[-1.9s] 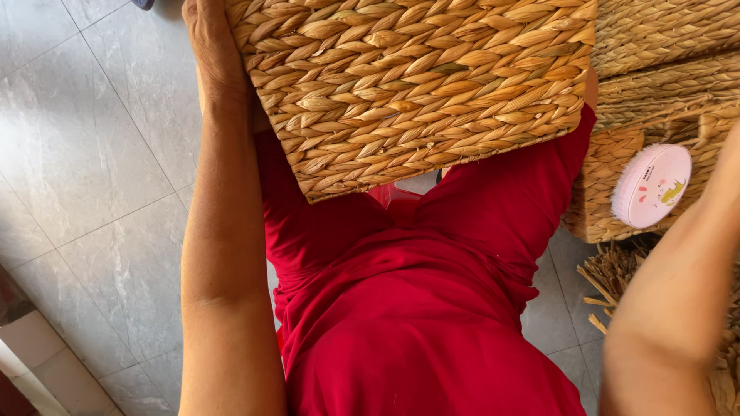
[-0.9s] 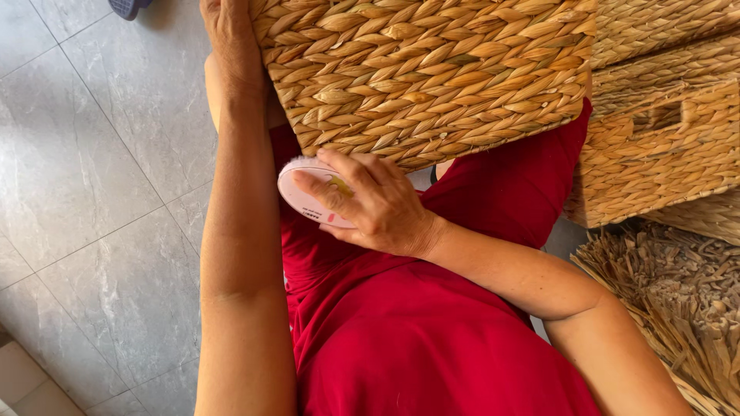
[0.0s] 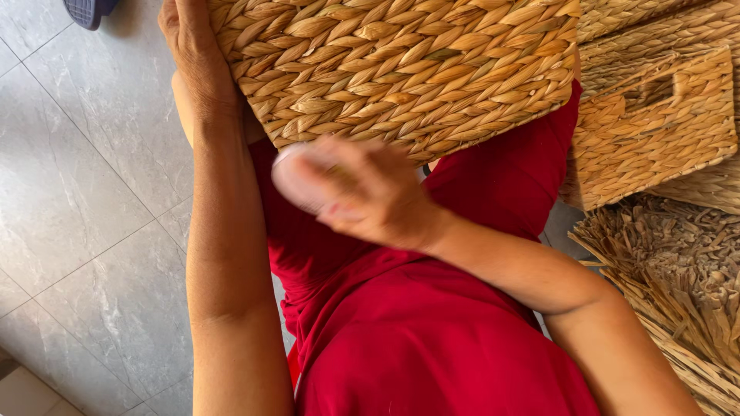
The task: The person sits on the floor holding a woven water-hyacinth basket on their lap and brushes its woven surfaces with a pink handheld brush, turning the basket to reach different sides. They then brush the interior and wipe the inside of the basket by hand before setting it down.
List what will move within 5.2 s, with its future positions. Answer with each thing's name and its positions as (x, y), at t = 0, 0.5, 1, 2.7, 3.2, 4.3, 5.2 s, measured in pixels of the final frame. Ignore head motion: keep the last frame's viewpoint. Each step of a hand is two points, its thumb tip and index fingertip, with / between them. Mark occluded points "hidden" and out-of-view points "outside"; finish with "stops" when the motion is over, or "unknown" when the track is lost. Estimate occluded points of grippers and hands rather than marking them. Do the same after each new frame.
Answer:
large rectangular woven basket: (399, 69) (398, 77) (396, 75) (403, 57) (404, 51) (401, 60) (404, 51)
pink oval scrub brush: (314, 179) (403, 118) (563, 39) outside (368, 93) (536, 84) (294, 116)
right hand: (325, 200)/(310, 154) (403, 147)/(421, 89) (513, 67)/(565, 2) outside (371, 124)/(375, 61) (501, 111)/(562, 50) (311, 131)/(300, 63)

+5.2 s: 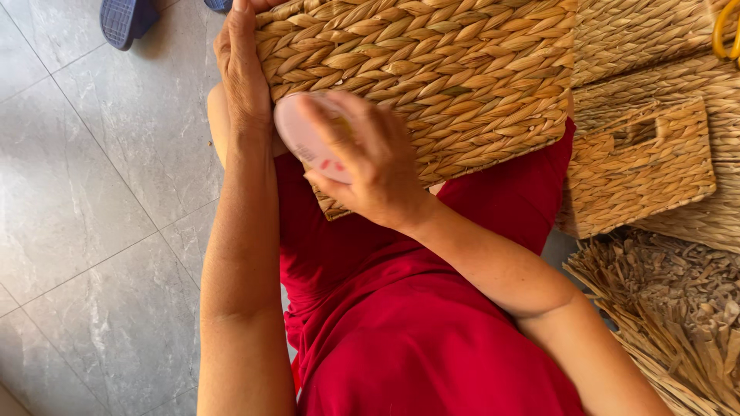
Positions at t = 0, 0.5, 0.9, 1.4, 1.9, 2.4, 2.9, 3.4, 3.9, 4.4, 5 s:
large rectangular woven basket: (416, 87) (420, 88) (418, 90) (459, 91) (484, 165) (474, 130) (436, 99) (416, 95) (421, 101) (431, 97) (436, 91)
pink oval scrub brush: (317, 136) outside (627, 30) (660, 82) (736, 187) (739, 118) (621, 89) (631, 88) (409, 142) (340, 165) (368, 160)
left hand: (235, 4)/(279, 8) (237, 2)/(289, 3) outside (244, 25)/(304, 23) (302, 136)/(321, 129) (234, 84)/outside (251, 122)/(177, 57) (282, 137)/(243, 64) (291, 154)/(256, 85) (296, 153)/(263, 86) (296, 152)/(264, 82)
right hand: (330, 152)/(330, 91) outside unknown

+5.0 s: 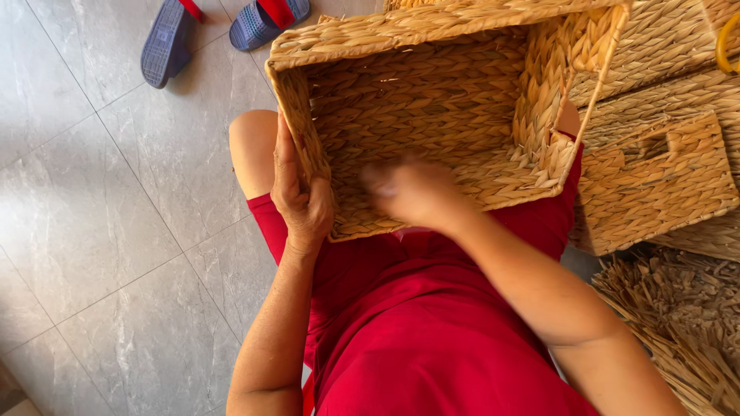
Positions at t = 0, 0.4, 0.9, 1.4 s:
pink oval scrub brush: (379, 181) (484, 154) (369, 175) (370, 177)
right hand: (385, 195)/(385, 177) (462, 169)/(466, 148) (371, 183)/(364, 160) (373, 187)/(375, 171)

